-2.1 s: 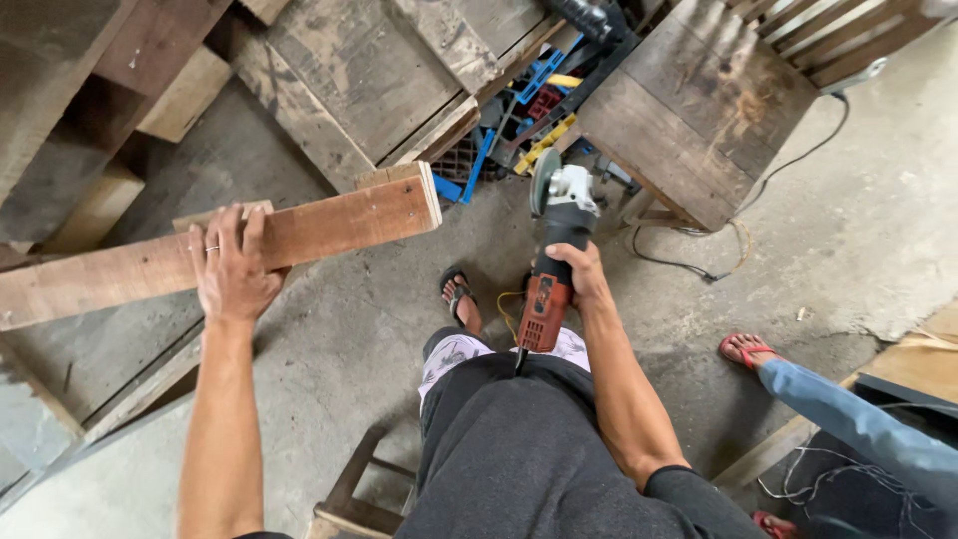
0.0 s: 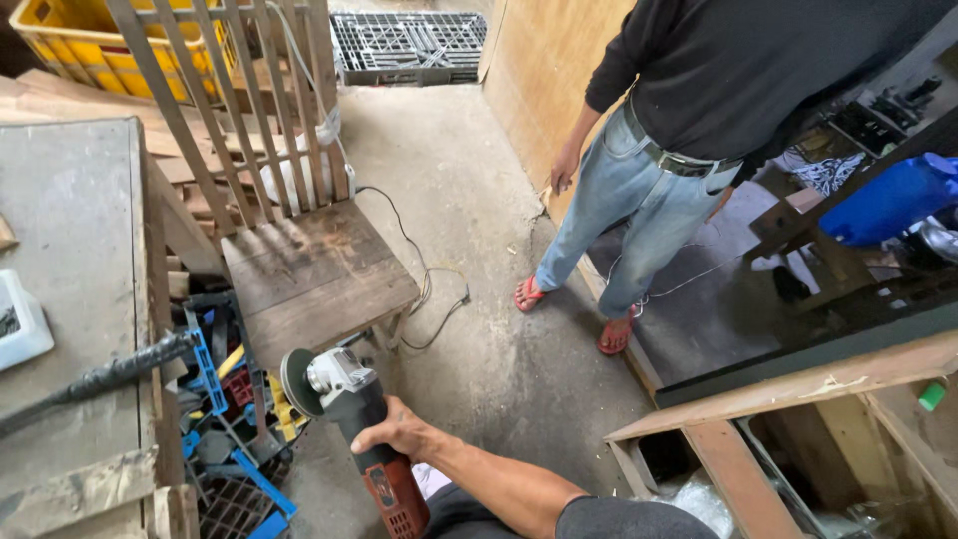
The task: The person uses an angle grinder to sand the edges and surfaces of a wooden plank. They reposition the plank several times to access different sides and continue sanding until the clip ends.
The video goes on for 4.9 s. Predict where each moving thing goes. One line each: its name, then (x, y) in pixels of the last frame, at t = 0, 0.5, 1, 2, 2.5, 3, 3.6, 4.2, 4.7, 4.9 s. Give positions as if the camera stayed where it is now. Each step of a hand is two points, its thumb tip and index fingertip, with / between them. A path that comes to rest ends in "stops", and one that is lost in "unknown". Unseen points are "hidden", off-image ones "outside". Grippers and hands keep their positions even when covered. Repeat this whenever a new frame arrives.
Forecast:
angle grinder: (364, 434) (336, 408) (348, 406) (307, 391) (217, 381) (212, 417) (219, 475) (257, 503) (255, 535) (221, 530)
right hand: (357, 447)/(349, 420) (338, 432)/(325, 409) (342, 416)/(334, 404) (303, 399)/(284, 392) (239, 405)/(210, 383) (226, 442)/(195, 403) (246, 501)/(205, 463) (279, 526)/(241, 481) outside/(244, 508) outside/(213, 506)

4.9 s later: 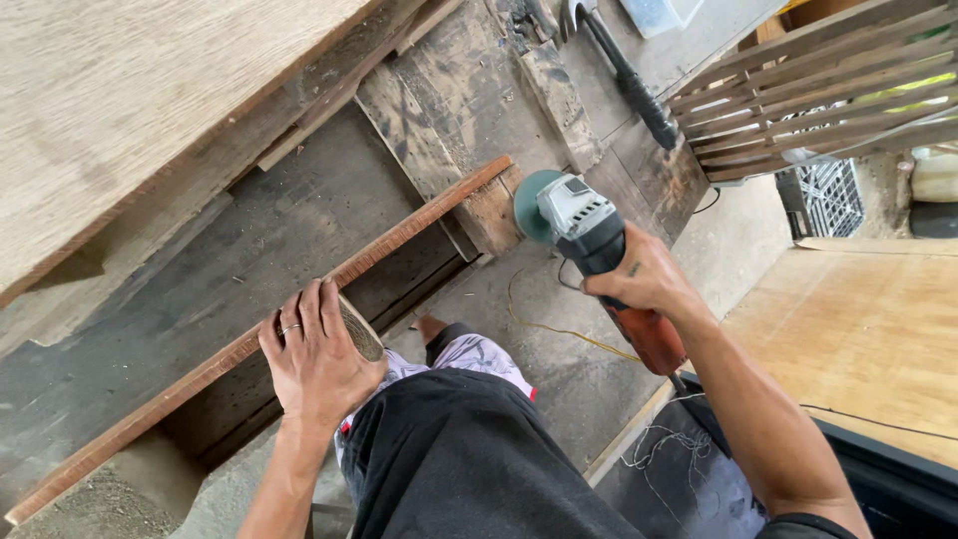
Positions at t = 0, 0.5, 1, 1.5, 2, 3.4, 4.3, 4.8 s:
angle grinder: (602, 258) (593, 236) (595, 253) (599, 267) (579, 243) (580, 228) (592, 256) (587, 269)
right hand: (591, 286)/(605, 241) (586, 270)/(593, 230) (585, 286)/(592, 245) (589, 294)/(599, 248) (569, 271)/(589, 221) (560, 256)/(589, 205) (569, 280)/(604, 241) (572, 292)/(605, 254)

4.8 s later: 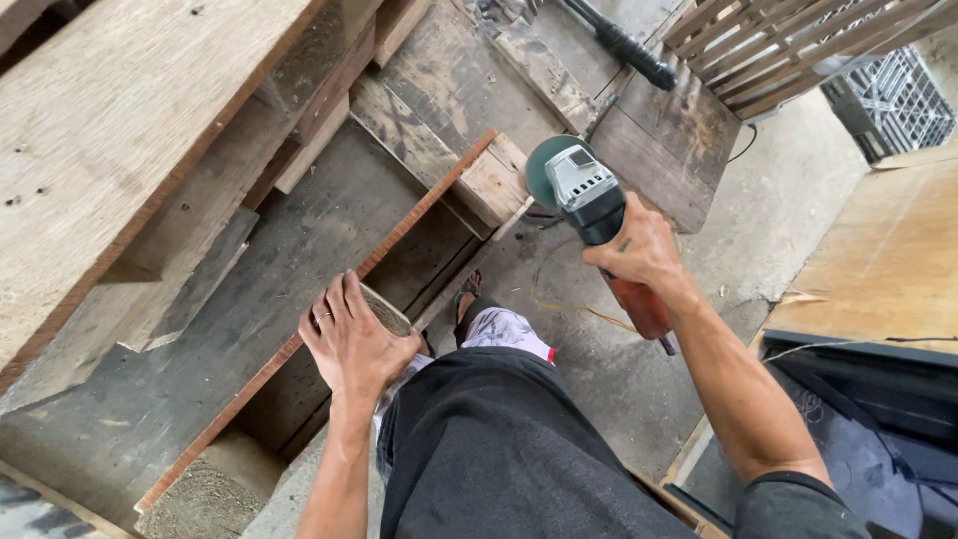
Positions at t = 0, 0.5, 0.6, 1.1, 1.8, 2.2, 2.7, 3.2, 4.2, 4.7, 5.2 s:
angle grinder: (602, 225) (581, 239) (573, 252) (609, 265) (474, 293) (490, 303) (503, 336) (489, 352) (501, 357) (487, 367) (485, 361)
wooden plank with three blocks: (352, 299) (349, 301) (347, 300) (344, 299) (327, 322) stops
left hand: (407, 336)/(347, 272) (407, 337)/(339, 275) (406, 339)/(338, 274) (405, 343)/(325, 268) (561, 338)/(535, 318) (572, 360)/(560, 328) (568, 420)/(564, 375) (565, 428)/(563, 380) (568, 437)/(570, 396) (561, 451)/(562, 406) (560, 450)/(557, 405)
right hand: (591, 251)/(619, 206) (574, 270)/(601, 232) (572, 282)/(596, 239) (591, 288)/(606, 258) (474, 336)/(465, 284) (476, 346)/(490, 257) (473, 376)/(514, 287) (465, 387)/(500, 299) (475, 389)/(512, 308) (461, 409)/(492, 319) (455, 410)/(486, 319)

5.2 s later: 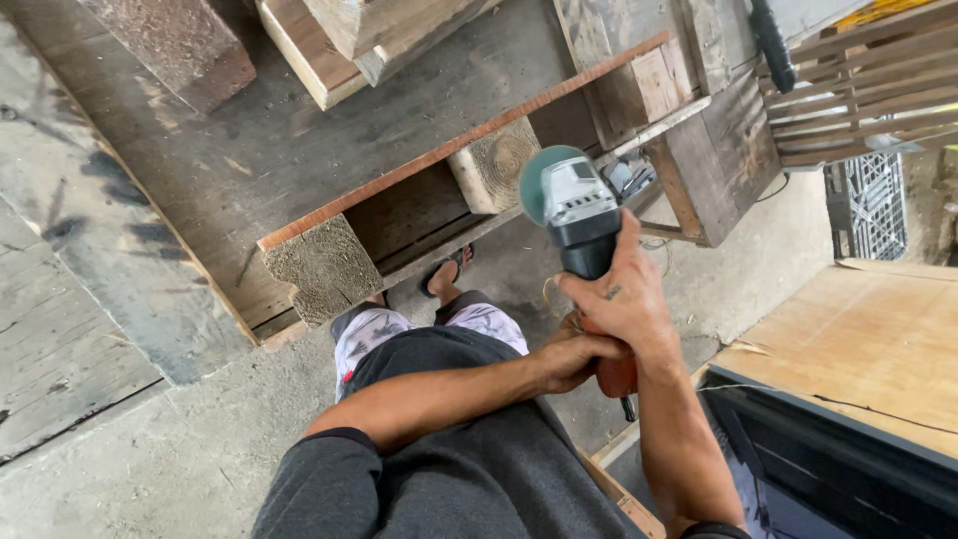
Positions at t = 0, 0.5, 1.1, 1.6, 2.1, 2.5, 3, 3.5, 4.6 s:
angle grinder: (585, 255) (565, 246) (599, 217) (579, 205) (605, 188) (596, 204) (585, 205) (598, 196) (573, 182)
left hand: (618, 355)/(623, 319) (619, 334)/(626, 299) (628, 308)/(632, 275) (629, 283)/(631, 256) (639, 276)/(643, 249) (630, 293)/(635, 270) (624, 291)/(628, 267) (629, 282)/(634, 255) (615, 269)/(613, 240)
right hand: (558, 282)/(617, 209) (553, 269)/(610, 195) (567, 236)/(629, 173) (562, 218)/(618, 154) (578, 208)/(638, 149) (576, 223)/(637, 165) (565, 224)/(627, 164) (568, 215)/(629, 153) (543, 212)/(594, 161)

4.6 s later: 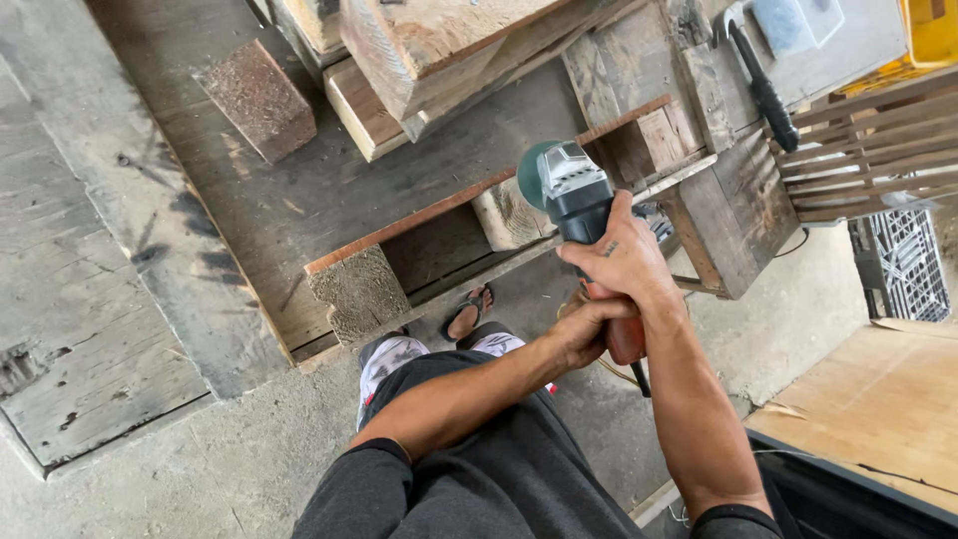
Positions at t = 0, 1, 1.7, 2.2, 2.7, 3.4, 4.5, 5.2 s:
angle grinder: (585, 229) (582, 232) (579, 225) (575, 252) (577, 252) (552, 253) (490, 276) (456, 248)
left hand: (627, 311)/(625, 284) (623, 314)/(623, 288) (620, 306)/(621, 280) (630, 330)/(632, 300) (630, 331)/(635, 303) (596, 326)/(590, 296) (552, 352)/(550, 310) (526, 322)/(526, 285)
right hand: (557, 255)/(604, 211) (554, 259)/(604, 209) (552, 251)/(601, 201) (558, 277)/(603, 218) (559, 278)/(609, 227) (532, 279)/(572, 224) (464, 304)/(505, 226) (430, 285)/(465, 201)

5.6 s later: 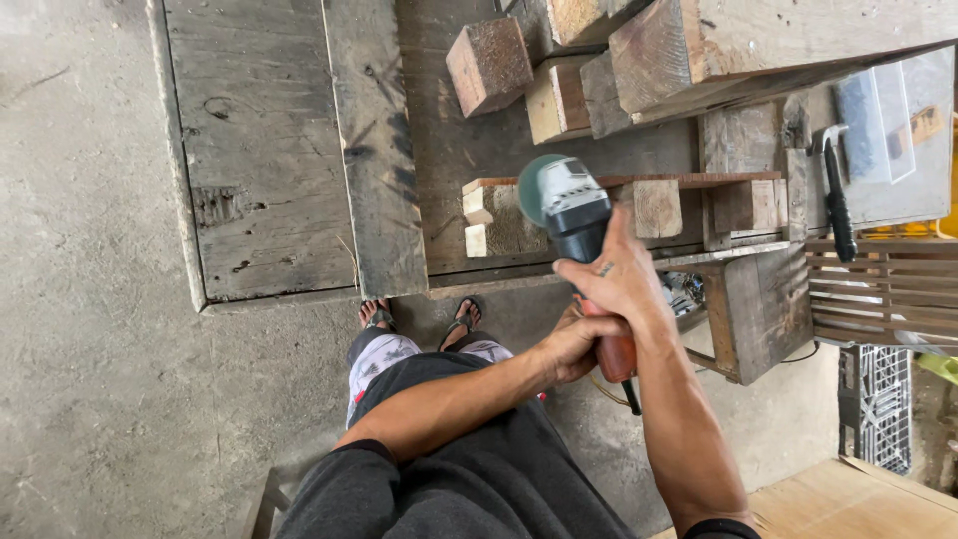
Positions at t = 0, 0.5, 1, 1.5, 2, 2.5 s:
angle grinder: (581, 244) (552, 251) (545, 256) (564, 250) (587, 265) (582, 275)
left hand: (621, 326)/(621, 300) (604, 329)/(608, 300) (595, 332)/(601, 305) (606, 328)/(608, 303) (622, 344)/(626, 317) (620, 353)/(624, 322)
right hand: (556, 267)/(608, 207) (540, 272)/(586, 210) (533, 276)/(583, 216) (546, 272)/(594, 224) (560, 284)/(614, 227) (556, 294)/(608, 240)

